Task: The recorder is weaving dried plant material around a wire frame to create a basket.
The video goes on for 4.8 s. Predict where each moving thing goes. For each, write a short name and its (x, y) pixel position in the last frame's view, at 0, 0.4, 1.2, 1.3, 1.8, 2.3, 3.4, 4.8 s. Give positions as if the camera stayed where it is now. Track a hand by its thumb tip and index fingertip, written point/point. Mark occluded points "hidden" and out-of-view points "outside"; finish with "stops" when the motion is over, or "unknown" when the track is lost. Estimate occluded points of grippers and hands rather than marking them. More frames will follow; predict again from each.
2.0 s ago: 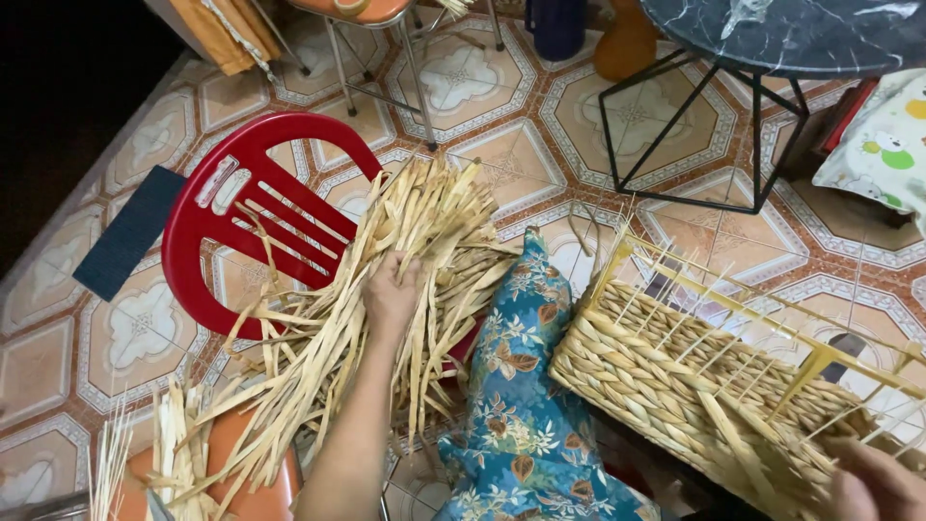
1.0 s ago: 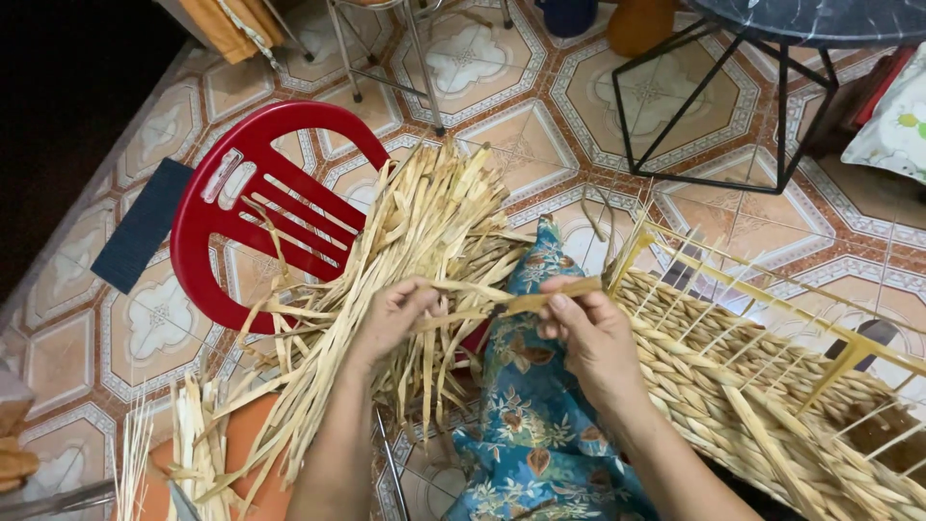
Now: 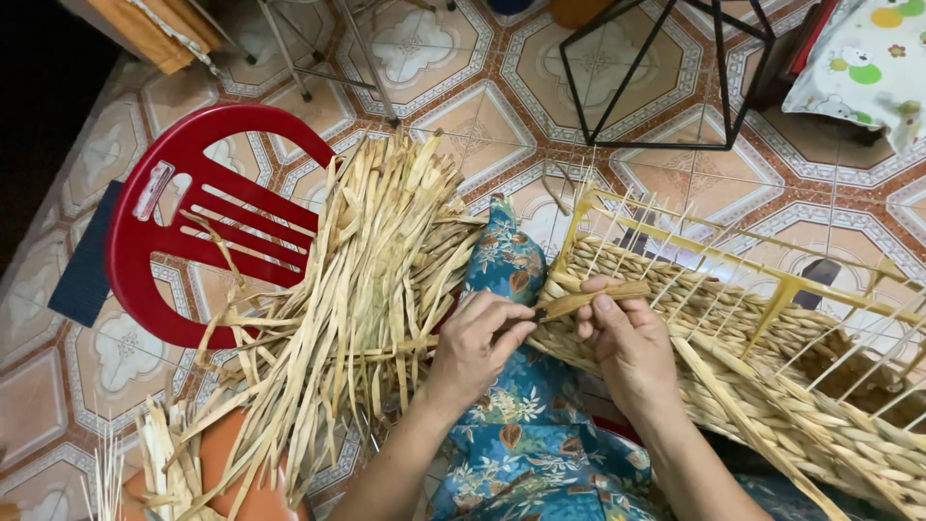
woven basket with yellow wire frame: (752, 347) (752, 347) (752, 347) (745, 322) stops
dried plant strand: (547, 308) (532, 315) (690, 366) (714, 373) (851, 417) (869, 424) (878, 271) (873, 416)
left hand: (533, 326)/(526, 311) (498, 302)/(496, 304) (614, 315)/(621, 306) (658, 319)/(664, 304) (652, 321)/(655, 308) (673, 320)/(671, 305) (686, 301)/(686, 301) (721, 308)/(715, 283)

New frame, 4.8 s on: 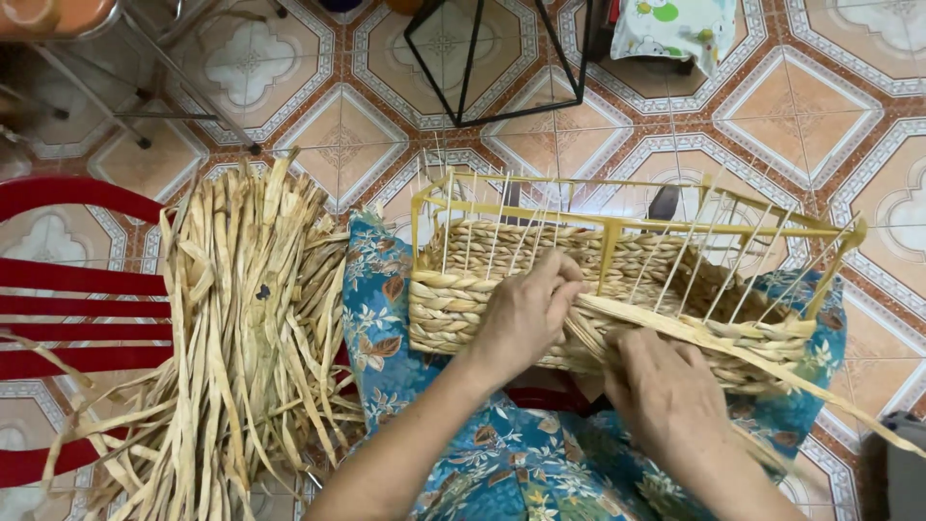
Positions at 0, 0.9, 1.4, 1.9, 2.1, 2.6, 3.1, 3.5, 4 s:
dried plant strand: (716, 346) (618, 150) (507, 187) (518, 208) (577, 239) (695, 302) (740, 282) (733, 358) (756, 364)
left hand: (581, 282)/(573, 258) (595, 315)/(585, 309) (590, 297)/(592, 300) (593, 310)/(593, 311) (577, 297)/(586, 289) (439, 277)/(446, 259) (442, 285)/(448, 269) (414, 286)/(421, 269) (456, 292)/(462, 276)
right hand: (612, 369)/(623, 339) (605, 305)/(606, 284) (621, 277)/(613, 268) (634, 310)/(628, 290) (710, 307)/(690, 303) (737, 348)/(722, 340) (791, 351)/(764, 340) (811, 369)/(787, 359) (882, 414)/(819, 392)

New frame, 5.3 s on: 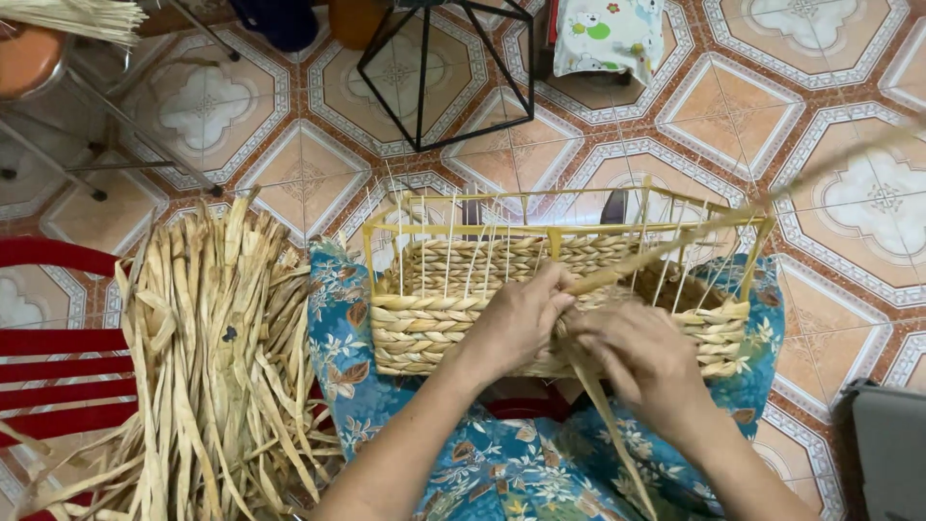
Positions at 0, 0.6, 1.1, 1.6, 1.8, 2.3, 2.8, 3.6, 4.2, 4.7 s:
dried plant strand: (716, 224) (706, 333) (710, 332) hidden hidden hidden hidden hidden hidden hidden
left hand: (569, 298)/(565, 293) (571, 287)/(582, 285) (604, 324)/(611, 289) (585, 303)/(584, 291) (585, 296)/(587, 294) (606, 311)/(619, 296) (578, 296)/(581, 284) (612, 307)/(608, 300) (627, 311)/(636, 302) (604, 298)/(608, 289)
right hand: (596, 327)/(586, 313) (647, 326)/(658, 312) (654, 347)/(628, 315) (627, 310)/(625, 286) (657, 290)/(649, 284) (641, 333)/(645, 289) (657, 349)/(668, 329) (661, 322)/(648, 291) (683, 324)/(696, 289) (699, 337)/(721, 320)

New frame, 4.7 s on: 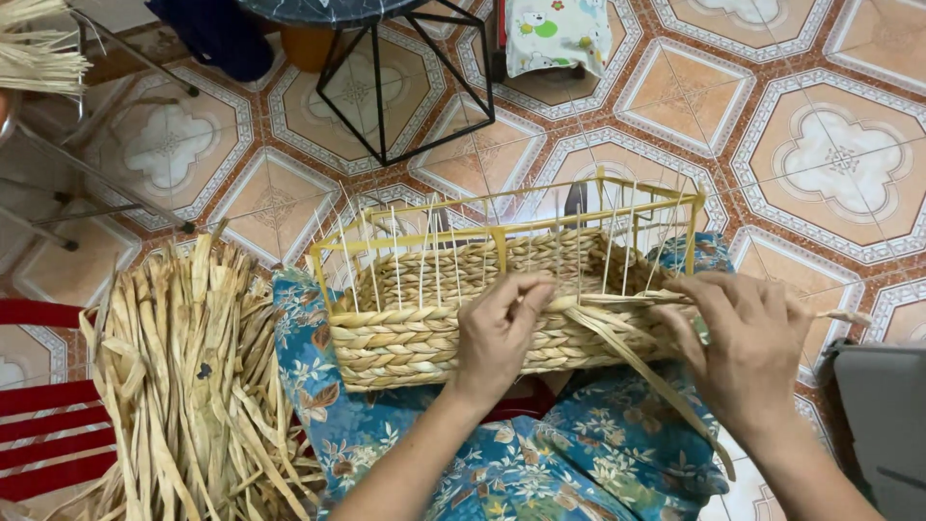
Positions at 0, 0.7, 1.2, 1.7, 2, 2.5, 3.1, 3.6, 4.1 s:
left hand: (554, 291)/(559, 282) (593, 299)/(582, 291) (594, 295)/(595, 286) (612, 306)/(617, 289) (579, 291)/(577, 280) (624, 304)/(613, 294) (618, 292)/(614, 294) (610, 277)/(614, 272) (618, 296)/(609, 237)
right hand: (652, 319)/(670, 299) (633, 322)/(620, 298) (630, 316)/(621, 305) (647, 305)/(658, 291) (657, 316)/(668, 300) (664, 318)/(647, 299) (651, 315)/(637, 293) (671, 299)/(686, 292) (657, 332)/(672, 305)

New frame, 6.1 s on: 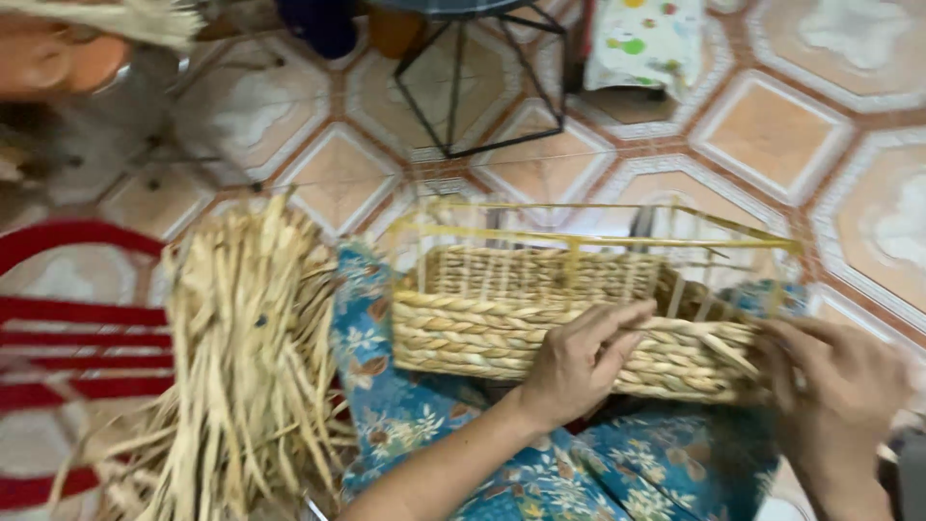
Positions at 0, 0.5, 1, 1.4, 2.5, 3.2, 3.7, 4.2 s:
woven basket with yellow wire frame: (582, 304) (549, 323) stops
dried plant strand: hidden hidden hidden (322, 333) (504, 350) (514, 374) (659, 436) hidden
left hand: (630, 334)/(638, 293) (286, 342)/(284, 333) (270, 343)/(266, 345) (314, 365)/(328, 349) (492, 379)/(490, 349) (517, 400)/(509, 374) (582, 459)/(580, 433) (587, 387)/(596, 370)

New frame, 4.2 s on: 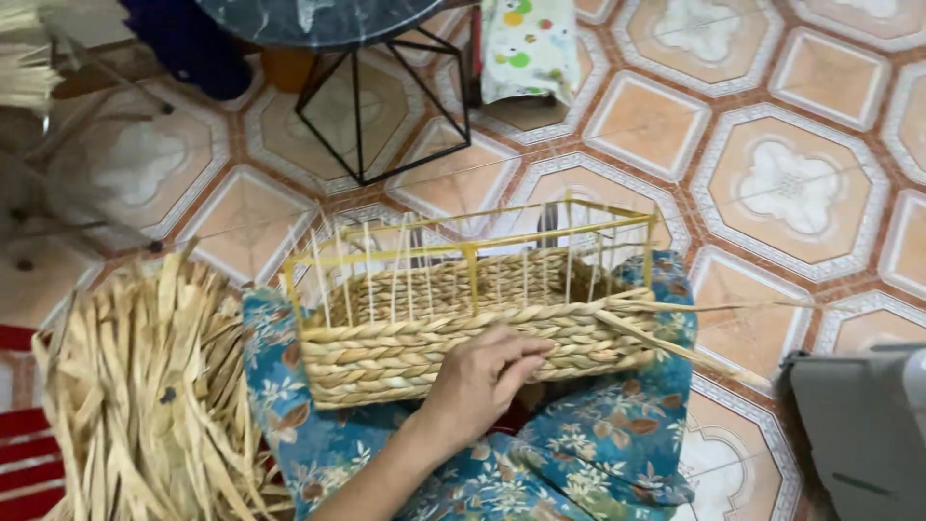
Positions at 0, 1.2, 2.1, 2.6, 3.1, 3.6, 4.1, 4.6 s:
woven basket with yellow wire frame: (477, 307) (505, 282) (502, 285) (500, 286) (502, 285) (505, 287) (510, 286) (500, 287)
dried plant strand: hidden (676, 288) (667, 283) (688, 368) (696, 361) (676, 327) (696, 298) (749, 256)
left hand: (547, 374)/(553, 356) (631, 289)/(627, 271) (633, 288)/(637, 278) (650, 282)/(642, 290) (646, 278)/(647, 278) (667, 270)/(661, 255) (684, 305)/(674, 306) (672, 284)/(658, 285)
right hand: (858, 316)/(839, 304) (645, 305)/(658, 287) (659, 281)/(666, 271) (697, 283)/(682, 271) (697, 299)/(695, 291) (675, 338)/(689, 324) (705, 293)/(708, 282) (684, 331)/(679, 317)

